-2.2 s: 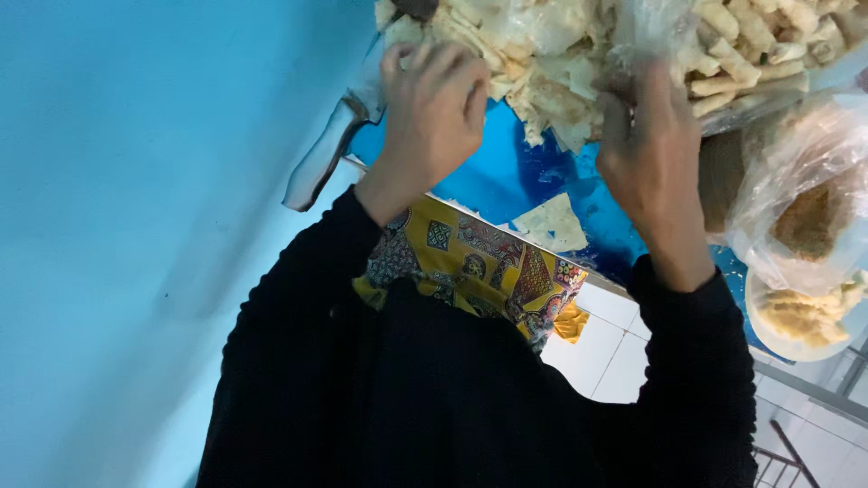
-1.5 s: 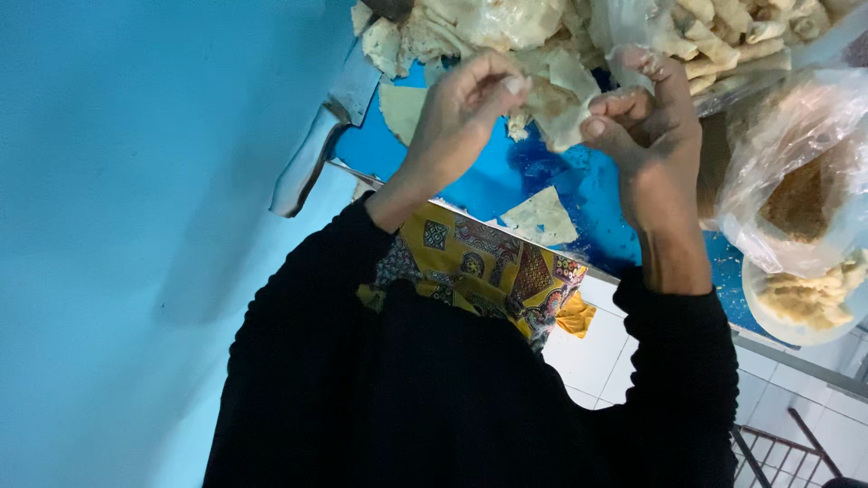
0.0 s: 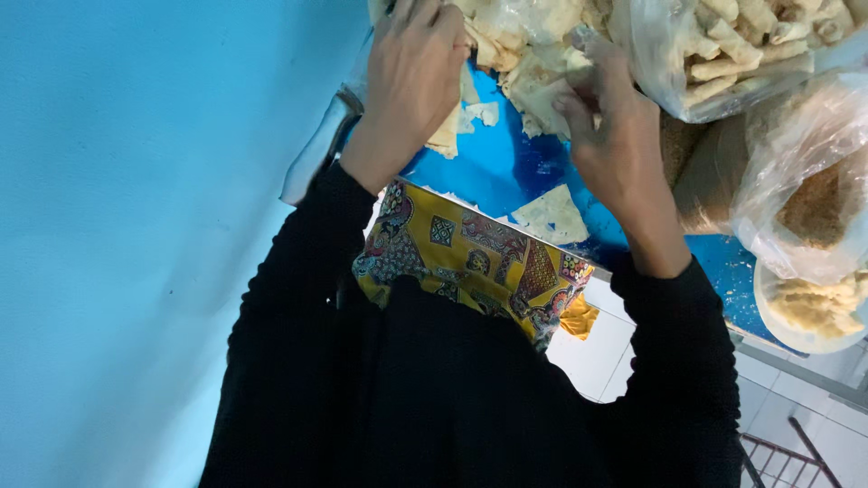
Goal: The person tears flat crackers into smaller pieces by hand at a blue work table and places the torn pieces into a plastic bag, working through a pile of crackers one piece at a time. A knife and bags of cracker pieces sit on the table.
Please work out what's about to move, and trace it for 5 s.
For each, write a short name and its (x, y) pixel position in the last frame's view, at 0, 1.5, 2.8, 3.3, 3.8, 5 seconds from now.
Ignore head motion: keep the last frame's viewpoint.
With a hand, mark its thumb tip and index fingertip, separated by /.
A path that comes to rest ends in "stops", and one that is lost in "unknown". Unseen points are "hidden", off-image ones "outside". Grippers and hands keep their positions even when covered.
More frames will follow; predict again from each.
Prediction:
torn pastry scrap: (545, 84) (525, 67) hidden hidden hidden hidden
left hand: (466, 46)/(455, 42) (510, 60)/(510, 53) (530, 241)/(546, 227) (526, 205)/(519, 200) (468, 99)/(484, 70) (553, 258)/(573, 235)
right hand: (561, 99)/(583, 43) (559, 100)/(611, 23) (586, 229)/(625, 163) (553, 225)/(577, 165) (551, 230)/(573, 164) (643, 198)/(679, 159)

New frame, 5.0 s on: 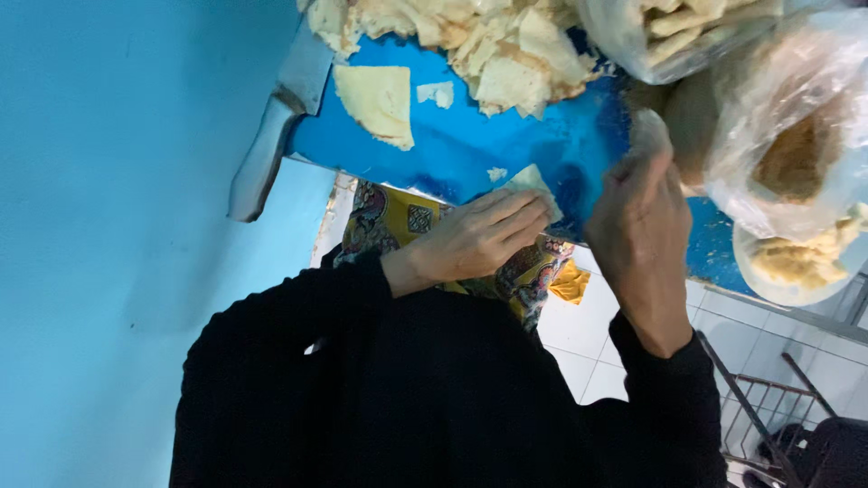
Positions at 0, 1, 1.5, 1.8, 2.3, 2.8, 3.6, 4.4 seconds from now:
triangular pastry wrapper: (533, 192) (523, 196) (523, 196) (523, 196) (529, 198) (531, 197) (531, 178) (533, 173)
left hand: (532, 238)/(549, 213) (493, 186)/(492, 170) (455, 140)/(461, 126) (493, 210)/(481, 199) (495, 202)/(486, 199) (494, 221)/(516, 207) (515, 202)/(519, 188) (517, 193)/(525, 171)
right hand: (617, 168)/(649, 124) (726, 154)/(744, 146) (749, 172)/(780, 138) (530, 211)/(550, 183) (565, 213)/(581, 185) (561, 216)/(574, 174) (540, 200)/(555, 140) (541, 198)/(565, 148)

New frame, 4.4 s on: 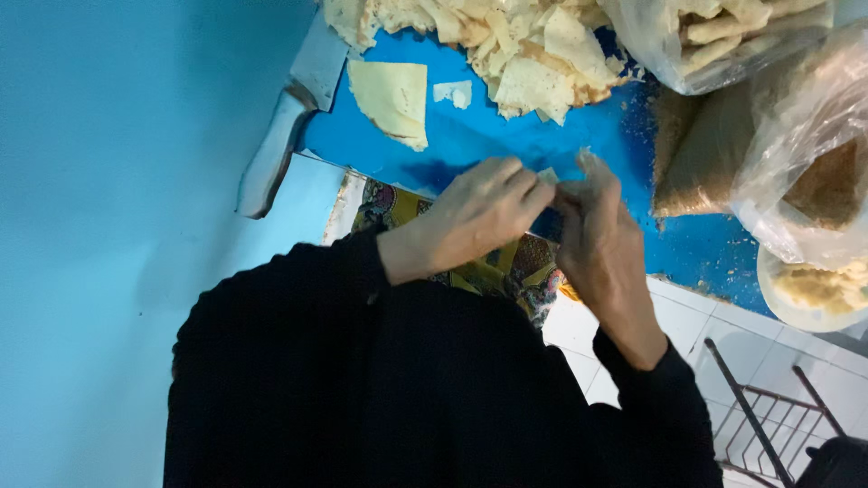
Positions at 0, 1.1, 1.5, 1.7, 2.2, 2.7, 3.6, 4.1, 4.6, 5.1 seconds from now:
stack of triangular pastry wrappers: (392, 99) (392, 99) (403, 124) (438, 131) (533, 174) (517, 178) (433, 112) stops
triangular pastry wrapper: hidden hidden hidden hidden hidden (592, 185) (553, 199) (553, 199) (553, 199) (540, 205)
left hand: (531, 199)/(541, 178) (447, 115)/(455, 63) (402, 87)/(399, 62) (450, 119)/(439, 107) (539, 191)/(549, 121) (507, 168)/(523, 116) (526, 238)/(527, 211) (510, 241)/(522, 213) (511, 226)/(518, 219) (510, 228)/(516, 219)
right hand: (556, 206)/(585, 157) (568, 190)/(596, 123) unknown

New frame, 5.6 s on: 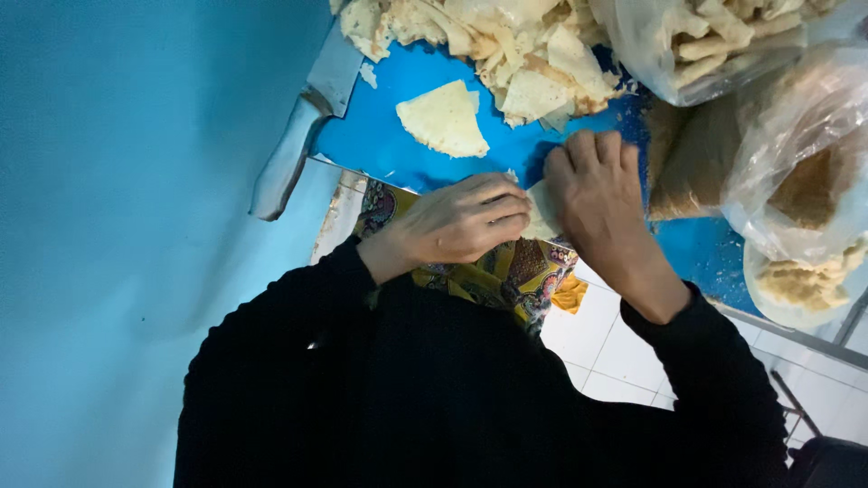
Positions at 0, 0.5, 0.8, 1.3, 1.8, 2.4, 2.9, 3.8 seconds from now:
left hand: (517, 233)/(518, 226) (515, 235)/(514, 229) (516, 236)/(518, 227) (516, 236)/(515, 226) (517, 236)/(515, 232) (512, 232)/(513, 220) (516, 246)/(527, 228) (530, 229)/(535, 213)
right hand: (564, 181)/(560, 168) (609, 215)/(582, 180) (824, 203)/(819, 183) (750, 181)/(761, 162) (564, 225)/(576, 201) (566, 248)/(555, 235) (549, 255)/(544, 239) (555, 226)/(570, 187)

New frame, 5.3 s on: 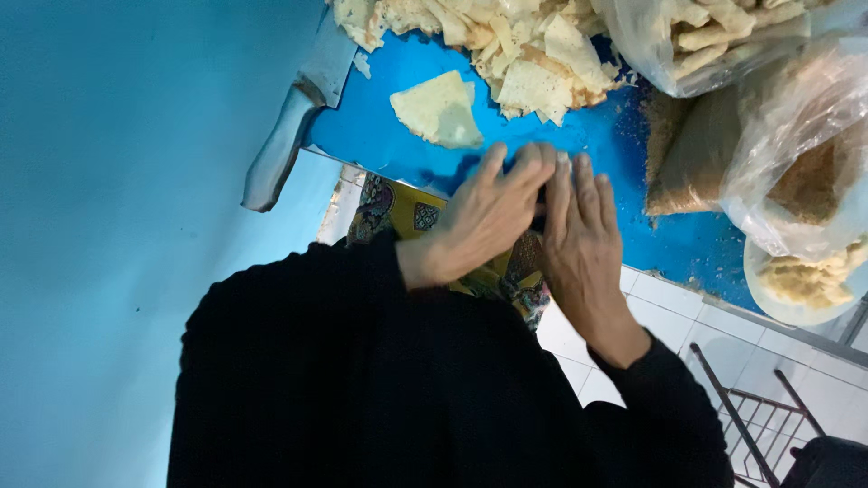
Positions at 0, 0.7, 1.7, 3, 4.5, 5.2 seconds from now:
stack of triangular pastry wrappers: (437, 111) (459, 126) (445, 129) stops
left hand: (531, 201)/(524, 164) (445, 92)/(435, 94) (509, 238)/(523, 202) (505, 229)/(522, 216) (494, 206)/(509, 197) (502, 192)/(493, 185)
right hand: (551, 214)/(560, 161) (800, 69)/(836, 14) (749, 294)/(807, 264) (586, 195)/(563, 156) (755, 168)/(758, 139) (544, 217)/(535, 194)

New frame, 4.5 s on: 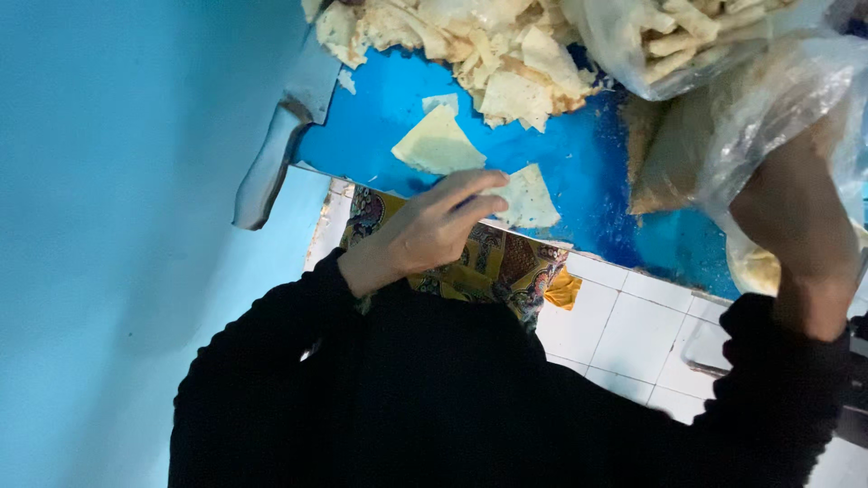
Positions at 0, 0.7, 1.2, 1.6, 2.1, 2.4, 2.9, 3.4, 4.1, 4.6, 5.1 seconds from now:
stack of triangular pastry wrappers: (438, 144) (438, 144) (438, 144) (438, 144) (438, 144) (438, 144) (438, 144) (438, 144) (444, 143) (451, 138) (524, 149)
triangular pastry wrapper: (525, 198) (525, 198) (527, 197) (526, 194) (531, 178) (525, 179) (539, 170) (532, 170) (539, 157) hidden hidden
left hand: (482, 212)/(496, 204) (490, 198)/(480, 193) (494, 204)/(497, 197) (496, 224)/(515, 208) (504, 202)/(519, 185) (506, 211)/(509, 198) (508, 188)/(519, 175) (511, 196)/(518, 174) (439, 137)/(427, 114) (444, 122)/(431, 121) (527, 173)/(525, 141)
right hand: (730, 164)/(731, 137) (532, 221)/(521, 200) (558, 210)/(567, 191) (556, 217)/(570, 184) (531, 208)/(540, 166) (536, 206)/(540, 176) (541, 194)/(550, 157) (548, 188)/(555, 157) (562, 158)/(573, 120) (470, 179)/(494, 119) (531, 182)/(591, 126)

